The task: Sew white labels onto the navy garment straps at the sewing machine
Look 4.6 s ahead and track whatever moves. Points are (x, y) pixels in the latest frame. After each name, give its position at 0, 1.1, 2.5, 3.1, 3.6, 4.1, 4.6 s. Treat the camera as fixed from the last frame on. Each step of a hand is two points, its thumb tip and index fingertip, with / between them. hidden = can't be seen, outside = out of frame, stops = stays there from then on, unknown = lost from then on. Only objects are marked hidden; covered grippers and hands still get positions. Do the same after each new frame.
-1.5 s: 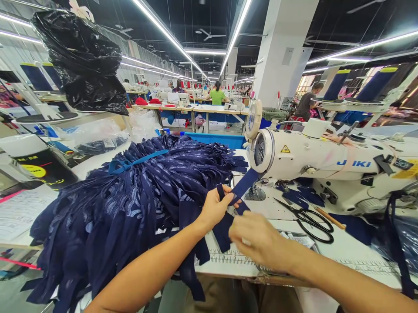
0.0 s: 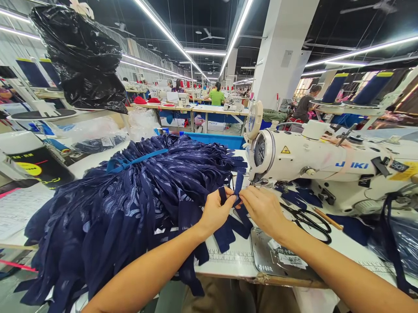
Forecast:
right hand: (243, 195)/(243, 203) (240, 190)/(248, 200) (239, 191)/(247, 201) (240, 193)/(244, 198) (242, 202)/(244, 207) (248, 203)/(245, 206) (243, 197)/(242, 205)

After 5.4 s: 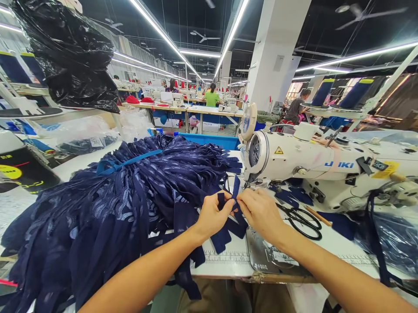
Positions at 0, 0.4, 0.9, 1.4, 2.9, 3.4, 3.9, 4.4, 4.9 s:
navy fabric strap: (235, 190) (242, 190) (237, 191) (242, 190) (243, 192) (245, 193) (242, 192) (243, 202) (247, 196)
left hand: (235, 201)/(235, 208) (237, 198)/(237, 205) (237, 200)/(238, 207) (235, 198)/(236, 205) (236, 202)/(235, 205) (237, 201)/(236, 206) (238, 204)/(236, 208) (238, 209)/(240, 213) (241, 202)/(236, 209)
right hand: (240, 199)/(240, 208) (256, 196)/(253, 202) (243, 200)/(242, 209) (251, 197)/(249, 203) (244, 202)/(243, 206) (251, 216)/(245, 219) (243, 201)/(241, 208) (251, 199)/(251, 208) (248, 197)/(251, 209)

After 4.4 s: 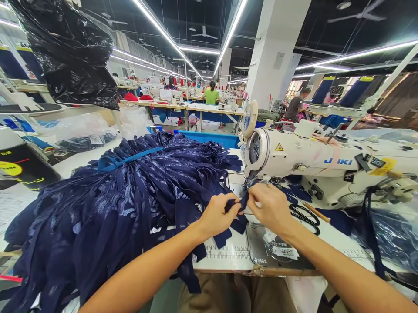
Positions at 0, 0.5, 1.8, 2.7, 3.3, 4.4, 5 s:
black-handled scissors: (301, 215) (301, 215) (301, 215) (296, 213) (306, 212) (268, 270) (259, 247)
navy strap with white label: hidden hidden hidden (206, 229) (218, 278) (225, 290) (219, 302)
left hand: (239, 204)/(240, 209) (242, 198)/(237, 204) (230, 183)/(232, 189) (187, 237)/(193, 212) (197, 275)/(203, 266) (211, 280)/(216, 254) (205, 275)/(213, 266)
right hand: (252, 195)/(251, 204) (248, 192)/(251, 205) (300, 215)/(303, 221) (301, 217)/(297, 215) (302, 215)/(304, 211) (264, 254)/(277, 252) (260, 237)/(266, 229)

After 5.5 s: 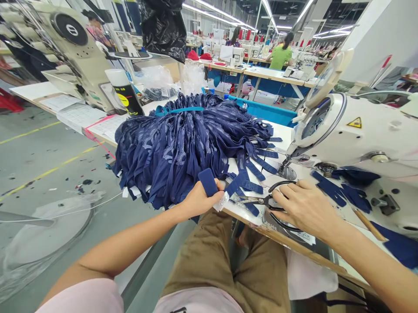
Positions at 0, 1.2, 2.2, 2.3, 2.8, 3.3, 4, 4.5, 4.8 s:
black-handled scissors: (270, 203) (279, 194) (266, 187) (268, 190) (287, 182) (287, 185) (247, 190) stops
navy strap with white label: hidden hidden (234, 164) (235, 164) (246, 177) (238, 170) (208, 186) (208, 183) (209, 183)
left hand: (222, 194)/(222, 196) (225, 215)/(236, 206) (233, 167)/(233, 170) (234, 169)/(236, 173) (245, 172)/(250, 173) (233, 169)/(230, 175) (217, 192)/(214, 193) (217, 189)/(220, 190) (218, 188)/(220, 188)
right hand: (272, 206)/(279, 199) (280, 198)/(291, 197) (265, 189)/(279, 192) (267, 189)/(281, 193) (288, 186)/(299, 187) (286, 190)/(298, 192) (247, 194)/(257, 193) (248, 194)/(261, 193) (243, 192)/(255, 192)

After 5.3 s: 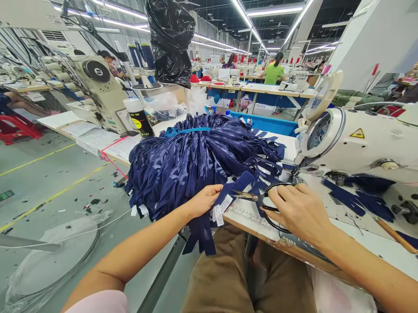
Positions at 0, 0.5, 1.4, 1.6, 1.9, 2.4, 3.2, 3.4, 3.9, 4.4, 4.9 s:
black-handled scissors: (263, 200) (262, 198) (273, 198) (286, 183) (278, 179) (282, 178) (313, 187) (318, 198) (326, 234) (291, 207) (292, 211)
navy strap with white label: (226, 193) (226, 192) (237, 181) (246, 173) (260, 172) (264, 171) (246, 214) hidden hidden hidden hidden
navy strap with white label: hidden hidden hidden hidden hidden hidden hidden hidden (260, 170) (251, 169) (242, 167)
navy strap with white label: hidden hidden hidden hidden hidden hidden hidden hidden hidden (273, 167) (260, 165)
left hand: (232, 197)/(233, 200) (233, 197)/(234, 198) (232, 193)/(231, 195) (243, 187)/(241, 191) (244, 184)/(243, 188) (258, 193)/(254, 202) (234, 216)/(220, 223) (253, 205)/(250, 198) (263, 169)/(265, 168) (253, 168)/(258, 164) (244, 165)/(245, 164)
right hand: (264, 204)/(275, 201) (263, 202)/(273, 198) (268, 199)/(283, 206) (268, 183)/(271, 192) (259, 174)/(266, 188) (262, 174)/(267, 185) (292, 188)/(300, 199) (302, 195)/(310, 203) (317, 220)/(305, 240) (279, 192)/(277, 217) (282, 190)/(279, 220)

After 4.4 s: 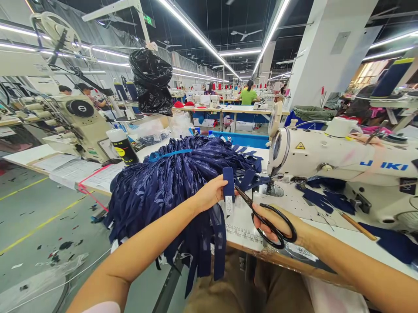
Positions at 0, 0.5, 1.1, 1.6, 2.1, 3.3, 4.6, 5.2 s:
black-handled scissors: (265, 216) (267, 219) (263, 206) (267, 209) (288, 210) (258, 229) (270, 228) (271, 222)
navy strap with white label: (229, 185) (221, 184) (218, 185) (215, 185) (232, 210) hidden hidden hidden
navy strap with white label: (246, 181) (236, 180) (233, 178) (230, 177) (242, 220) hidden hidden hidden
navy strap with white label: hidden hidden hidden hidden hidden (222, 193) (232, 180) (222, 178)
navy strap with white label: hidden hidden hidden hidden hidden (233, 192) (246, 184) (238, 181)
left hand: (230, 184)/(234, 180) (222, 182)/(223, 181) (219, 182)/(220, 181) (216, 181)/(222, 183) (247, 188)/(243, 191) (226, 201)/(225, 197) (234, 185)/(234, 185) (224, 182)/(224, 180)
right hand: (252, 203)/(256, 228) (257, 201)/(258, 231) (253, 195)/(257, 216) (257, 199)/(260, 218) (273, 203)/(279, 218) (245, 215)/(245, 238) (259, 210)/(258, 235) (260, 205)/(263, 232)

